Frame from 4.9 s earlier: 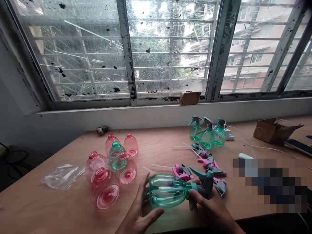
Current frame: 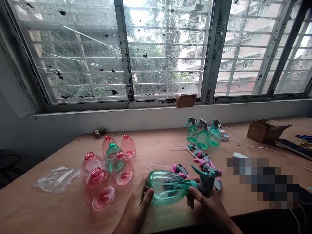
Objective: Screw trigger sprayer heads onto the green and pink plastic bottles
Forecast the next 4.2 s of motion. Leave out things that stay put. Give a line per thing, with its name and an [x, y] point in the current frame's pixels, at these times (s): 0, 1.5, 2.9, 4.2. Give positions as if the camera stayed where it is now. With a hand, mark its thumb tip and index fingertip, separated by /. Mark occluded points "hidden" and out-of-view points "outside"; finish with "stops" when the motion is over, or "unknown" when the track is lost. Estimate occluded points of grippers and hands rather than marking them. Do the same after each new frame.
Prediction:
left hand: [152, 188]/[154, 172] [155, 199]/[149, 173] [156, 203]/[152, 173] [160, 202]/[151, 173]

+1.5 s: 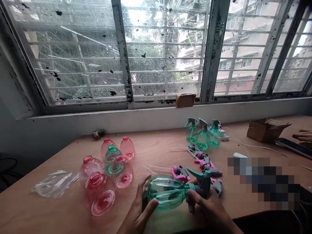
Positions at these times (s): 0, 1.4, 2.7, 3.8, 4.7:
left hand: [156, 202]/[150, 175] [157, 207]/[152, 175] [161, 206]/[152, 175] [157, 204]/[152, 175] [158, 208]/[151, 174]

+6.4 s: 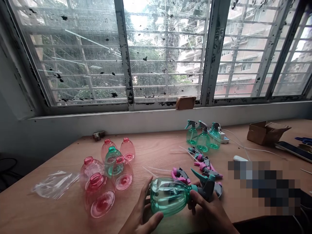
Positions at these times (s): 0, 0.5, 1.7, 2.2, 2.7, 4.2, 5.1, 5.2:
left hand: [158, 211]/[151, 176] [156, 206]/[152, 176] [153, 198]/[153, 177] [154, 207]/[152, 177] [163, 222]/[153, 178] [152, 199]/[151, 176] [159, 212]/[151, 177] [160, 211]/[153, 178]

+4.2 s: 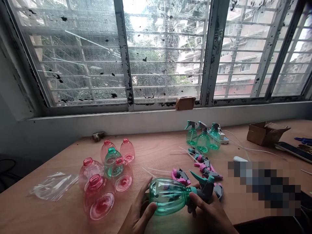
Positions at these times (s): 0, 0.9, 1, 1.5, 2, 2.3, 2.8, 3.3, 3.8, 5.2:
left hand: [152, 201]/[151, 177] [160, 214]/[151, 178] [160, 213]/[153, 179] [163, 221]/[152, 180] [158, 216]/[152, 179] [160, 228]/[155, 180] [164, 222]/[151, 178] [157, 210]/[152, 177] [155, 208]/[153, 179] [160, 219]/[152, 179]

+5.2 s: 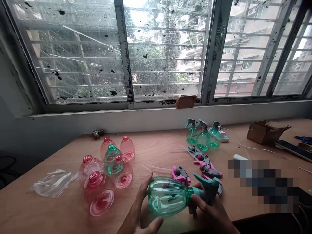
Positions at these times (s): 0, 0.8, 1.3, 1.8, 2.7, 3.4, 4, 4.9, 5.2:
left hand: [159, 216]/[151, 177] [161, 216]/[151, 179] [159, 208]/[153, 177] [154, 201]/[154, 180] [154, 202]/[152, 177] [156, 203]/[150, 175] [157, 205]/[152, 177] [149, 197]/[151, 178] [157, 204]/[156, 180]

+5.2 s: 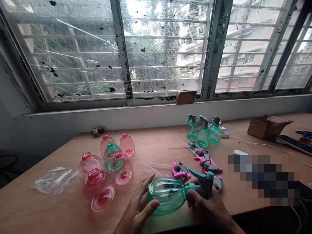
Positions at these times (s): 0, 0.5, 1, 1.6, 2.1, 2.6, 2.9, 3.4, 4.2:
green plastic bottle: [166, 196] [167, 191] [168, 189] [167, 191] [168, 192] [167, 197] [168, 191] [168, 195] [168, 192]
left hand: [157, 200]/[156, 176] [149, 192]/[152, 172] [156, 208]/[151, 173] [151, 200]/[151, 174] [157, 214]/[151, 174] [160, 214]/[152, 174] [160, 209]/[154, 174] [162, 214]/[152, 174] [150, 194]/[153, 174]

